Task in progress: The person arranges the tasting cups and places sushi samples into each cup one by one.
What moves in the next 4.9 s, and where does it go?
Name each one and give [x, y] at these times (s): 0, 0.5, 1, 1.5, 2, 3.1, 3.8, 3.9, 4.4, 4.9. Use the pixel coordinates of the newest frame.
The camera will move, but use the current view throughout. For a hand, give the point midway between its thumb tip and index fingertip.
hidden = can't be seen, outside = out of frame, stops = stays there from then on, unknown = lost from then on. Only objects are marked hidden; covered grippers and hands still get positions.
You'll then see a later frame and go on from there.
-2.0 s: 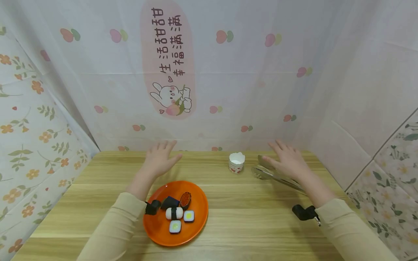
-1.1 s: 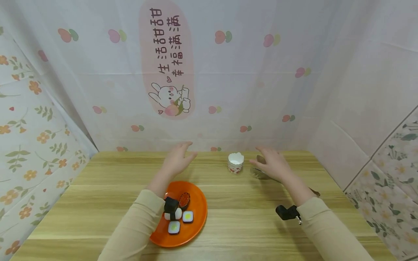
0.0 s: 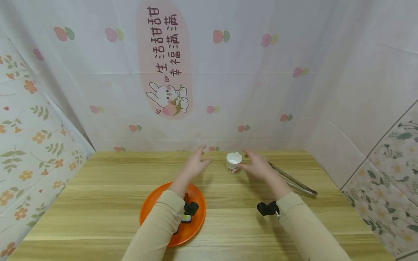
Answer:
left hand: [212, 151] [220, 155] [225, 160] [230, 161] [233, 164] [231, 163] [230, 162] [230, 162] [228, 163] [226, 165]
right hand: [242, 157] [239, 157] [239, 159] [239, 159] [239, 159] [236, 160] [235, 160] [235, 160] [232, 161] [230, 162]

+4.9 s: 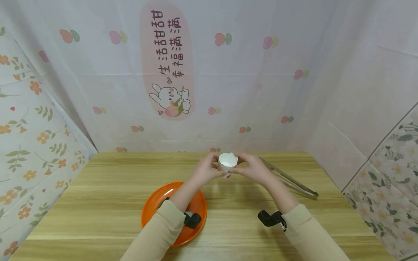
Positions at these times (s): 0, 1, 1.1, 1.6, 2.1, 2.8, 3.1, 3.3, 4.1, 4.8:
stack of patterned paper cups: [227, 163] [221, 173] [221, 174] [219, 176] [218, 178] [218, 180] [218, 181] [218, 181] [217, 182] [214, 183]
left hand: [227, 166] [223, 175] [222, 176] [221, 178] [220, 181] [220, 182] [220, 182] [220, 182] [220, 183] [216, 181]
right hand: [232, 163] [227, 173] [227, 174] [225, 177] [225, 177] [226, 181] [227, 188] [227, 189] [227, 189] [225, 184]

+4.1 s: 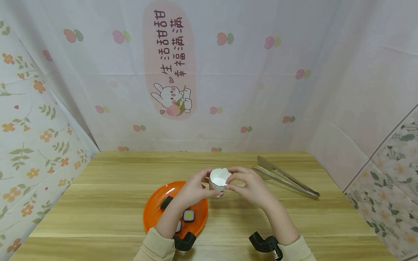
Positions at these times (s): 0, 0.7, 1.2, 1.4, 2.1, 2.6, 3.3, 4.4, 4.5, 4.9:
stack of patterned paper cups: [219, 181] [215, 182] [208, 178] [205, 175] [199, 171] [199, 171] [201, 172] stops
green paper cup: [220, 177] [218, 175] [220, 165] [221, 164] [222, 167] [221, 173] [219, 178] stops
left hand: [222, 182] [218, 180] [212, 178] [208, 176] [201, 173] [201, 172] [203, 173] stops
right hand: [229, 188] [227, 184] [229, 175] [229, 172] [230, 175] [228, 179] [225, 184] [224, 185] [224, 185] [225, 179]

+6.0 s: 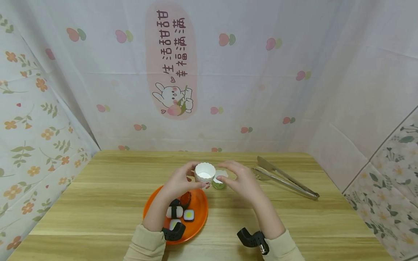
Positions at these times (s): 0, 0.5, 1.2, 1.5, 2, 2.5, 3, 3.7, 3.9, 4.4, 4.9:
white paper cup with red print: hidden hidden hidden hidden [208, 172] [210, 172] [215, 168] [223, 164] [227, 164] [234, 163] [237, 166]
right hand: [219, 173] [214, 179] [212, 182] [213, 183] [215, 182] [217, 180] [222, 177] [230, 174] [234, 172] [240, 171] [243, 173]

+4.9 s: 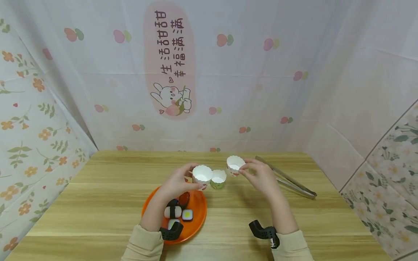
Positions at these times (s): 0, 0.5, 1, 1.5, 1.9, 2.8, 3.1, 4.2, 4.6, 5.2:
white paper cup with red print: [235, 165] [236, 169] [236, 172] [237, 175] stops
right hand: [242, 172] [243, 175] [243, 177] [242, 180] [242, 181] [242, 182] [242, 182] [242, 174] [239, 172] [232, 172]

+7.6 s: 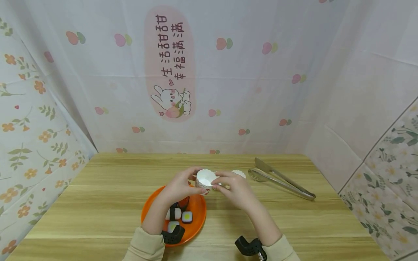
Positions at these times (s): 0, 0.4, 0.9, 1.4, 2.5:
white paper cup with gray print: hidden [206, 178] [208, 177] [210, 174] [222, 176]
right hand: [215, 188] [215, 187] [216, 186] [219, 184] [231, 184]

